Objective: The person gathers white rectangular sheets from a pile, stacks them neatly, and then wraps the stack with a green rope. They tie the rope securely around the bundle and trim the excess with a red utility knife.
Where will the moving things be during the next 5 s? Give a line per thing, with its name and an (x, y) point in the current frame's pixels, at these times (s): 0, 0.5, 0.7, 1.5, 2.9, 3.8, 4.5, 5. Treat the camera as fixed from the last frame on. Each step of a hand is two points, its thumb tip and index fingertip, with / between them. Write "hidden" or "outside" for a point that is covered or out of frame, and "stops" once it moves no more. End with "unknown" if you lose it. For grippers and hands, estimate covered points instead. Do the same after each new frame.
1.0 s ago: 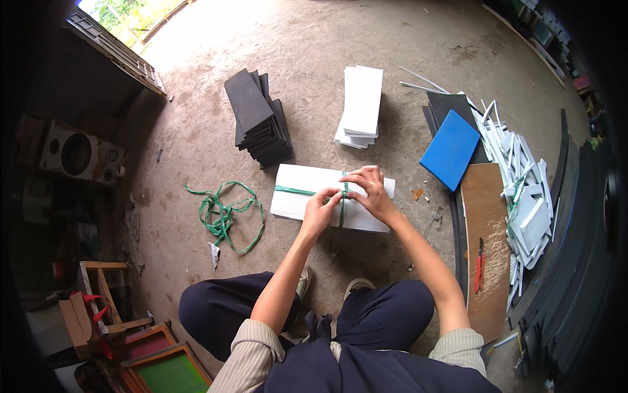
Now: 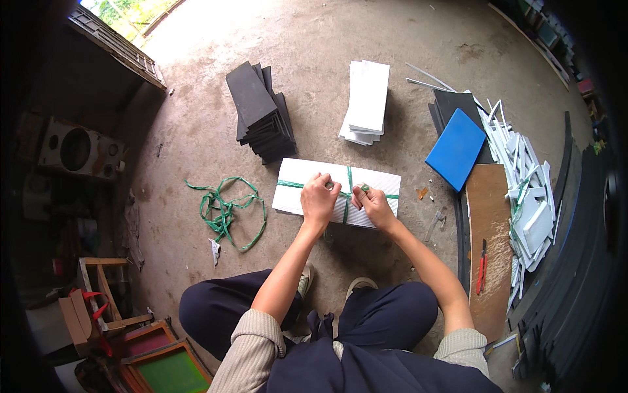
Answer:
green tying rope: (348, 195) (351, 201) (350, 199) (360, 205) (360, 205) (360, 205) (350, 195) (349, 199)
red utility knife: (482, 268) (482, 268) (482, 268) (482, 268) (481, 267) (363, 194) (370, 218) (350, 235)
left hand: (337, 181)/(330, 186) (329, 180)/(324, 182) (328, 177)/(324, 179) (390, 178)/(373, 188) (471, 264)/(470, 251) (328, 193)/(324, 181) (347, 190)/(344, 199) (332, 201)/(332, 207)
right hand: (354, 188)/(354, 202) (358, 207)/(370, 218) (357, 206)/(370, 217) (435, 221)/(424, 232) (469, 269)/(480, 266) (370, 202)/(376, 189) (356, 213)/(362, 212) (355, 233)/(363, 226)

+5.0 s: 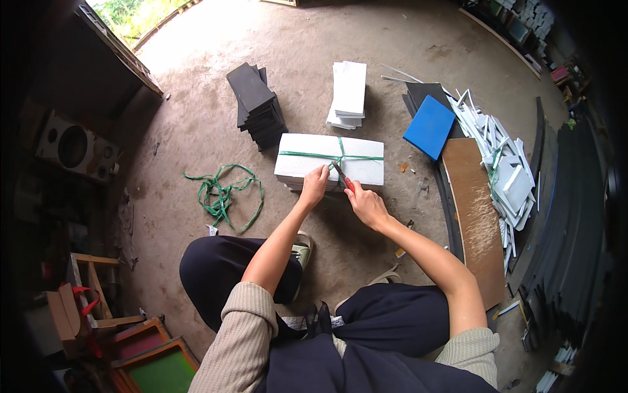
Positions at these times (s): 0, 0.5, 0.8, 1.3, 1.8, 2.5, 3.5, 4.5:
stack of white sheets: (330, 160) (330, 160) (330, 160) (330, 160) (330, 160) (330, 160) (332, 160) (408, 151)
green tying rope: (341, 158) (342, 160) (343, 159) (343, 159) (343, 159) (343, 159) (341, 159) (423, 153)
red utility knife: (346, 181) (339, 182) (358, 180) (469, 204) (489, 259) (490, 240) (488, 246) (488, 246)
short green rope offcut: hidden hidden (328, 188) (424, 180) (513, 189) (489, 225) hidden hidden
left hand: (326, 166)/(326, 174) (330, 170)/(331, 179) (319, 151)/(327, 162) (456, 173)/(447, 172) (515, 189)/(515, 194) (474, 205)/(486, 186) (319, 158)/(317, 152) (400, 157)/(400, 141)
right hand: (349, 190)/(355, 185) (338, 189)/(344, 186) (353, 180)/(357, 180) (462, 205)/(465, 202) (483, 258)/(485, 261) (482, 251)/(493, 249) (351, 168)/(355, 152) (411, 160)/(420, 166)

